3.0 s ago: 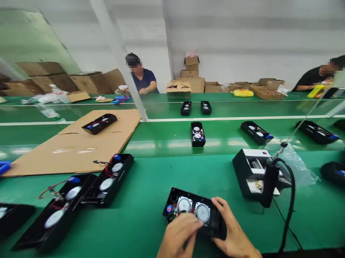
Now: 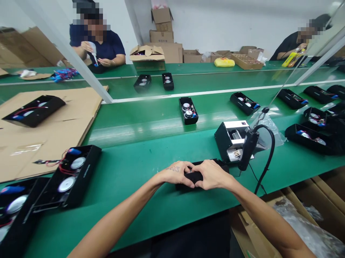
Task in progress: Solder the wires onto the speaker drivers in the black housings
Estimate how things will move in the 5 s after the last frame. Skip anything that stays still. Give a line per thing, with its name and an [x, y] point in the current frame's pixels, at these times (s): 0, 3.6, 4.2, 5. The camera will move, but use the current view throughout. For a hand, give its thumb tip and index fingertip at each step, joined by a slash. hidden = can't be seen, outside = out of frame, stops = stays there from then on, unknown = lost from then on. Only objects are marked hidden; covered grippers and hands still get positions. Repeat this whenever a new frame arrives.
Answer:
black electric screwdriver: [248, 150] [253, 181] [257, 140] [259, 185]
black speaker housing with two drivers: [199, 174] [200, 181] [197, 183] [197, 183]
left hand: [195, 188]/[185, 182] [199, 199]/[195, 194] [207, 197]/[206, 189] [204, 194]/[203, 197]
right hand: [196, 185]/[191, 174] [226, 176]/[233, 167] [243, 144]/[249, 144] [235, 180]/[242, 172]

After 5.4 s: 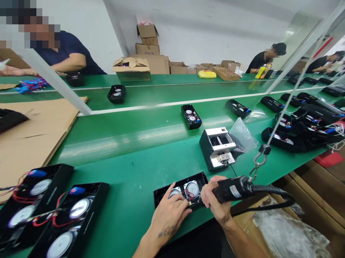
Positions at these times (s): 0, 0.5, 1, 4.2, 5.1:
black electric screwdriver: [231, 191] [238, 199] [242, 204] [226, 158] [226, 158]
black speaker housing with two drivers: [182, 195] [181, 196] [181, 199] [142, 125] [142, 125]
black speaker housing with two drivers: [73, 221] [73, 221] [73, 221] [41, 226] [112, 215]
left hand: [190, 206]/[188, 209] [189, 206]/[194, 202] [189, 206]/[192, 209] [105, 196]/[111, 188] unknown
right hand: [209, 189]/[213, 181] [215, 197]/[220, 189] [216, 198]/[221, 191] unknown

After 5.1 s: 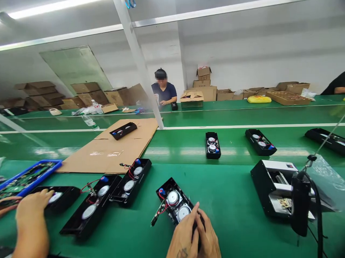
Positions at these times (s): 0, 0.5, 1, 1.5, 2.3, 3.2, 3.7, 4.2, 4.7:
black speaker housing with two drivers: [178, 206] [229, 227] [229, 224] [230, 227] [231, 229] [229, 211] [230, 212] [231, 214] [229, 226]
right hand: [197, 233]/[197, 213] [279, 256]/[256, 221] [237, 230]/[234, 230] [240, 238]/[229, 240] [233, 253]/[227, 249] [224, 224]/[218, 209] [225, 225]/[218, 211] [225, 229]/[220, 217] [292, 203]/[310, 196]

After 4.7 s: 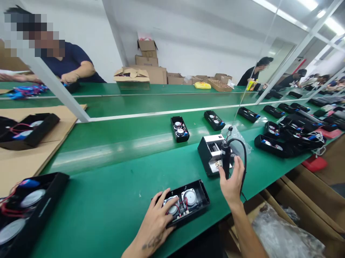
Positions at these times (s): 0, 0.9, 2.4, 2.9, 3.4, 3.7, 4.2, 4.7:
black electric screwdriver: [226, 161] [235, 148] hidden [203, 213] [234, 171] [248, 153] [254, 182] [232, 190]
black speaker housing with two drivers: [182, 204] [188, 197] [186, 199] [188, 200] [185, 200] stops
left hand: [176, 227]/[172, 221] [184, 219]/[179, 214] [185, 215]/[184, 212] [185, 214]/[188, 209] [184, 220]/[180, 216] [184, 215]/[184, 213] [192, 214]/[192, 209] [192, 214]/[193, 210]
right hand: [220, 166]/[229, 157] [222, 154]/[227, 152] unknown

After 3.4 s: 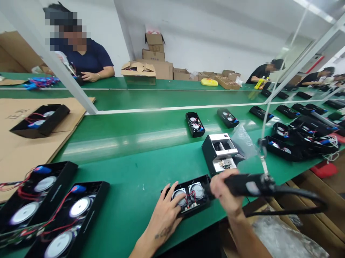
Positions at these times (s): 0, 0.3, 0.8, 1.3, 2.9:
black electric screwdriver: [240, 172] [255, 154] [261, 186] [237, 191] [253, 178]
black speaker housing with two drivers: [188, 197] [189, 196] [189, 196] [188, 195] [170, 126]
left hand: [185, 215]/[182, 211] [185, 211]/[186, 209] [193, 211]/[194, 206] [193, 210]/[195, 207] unknown

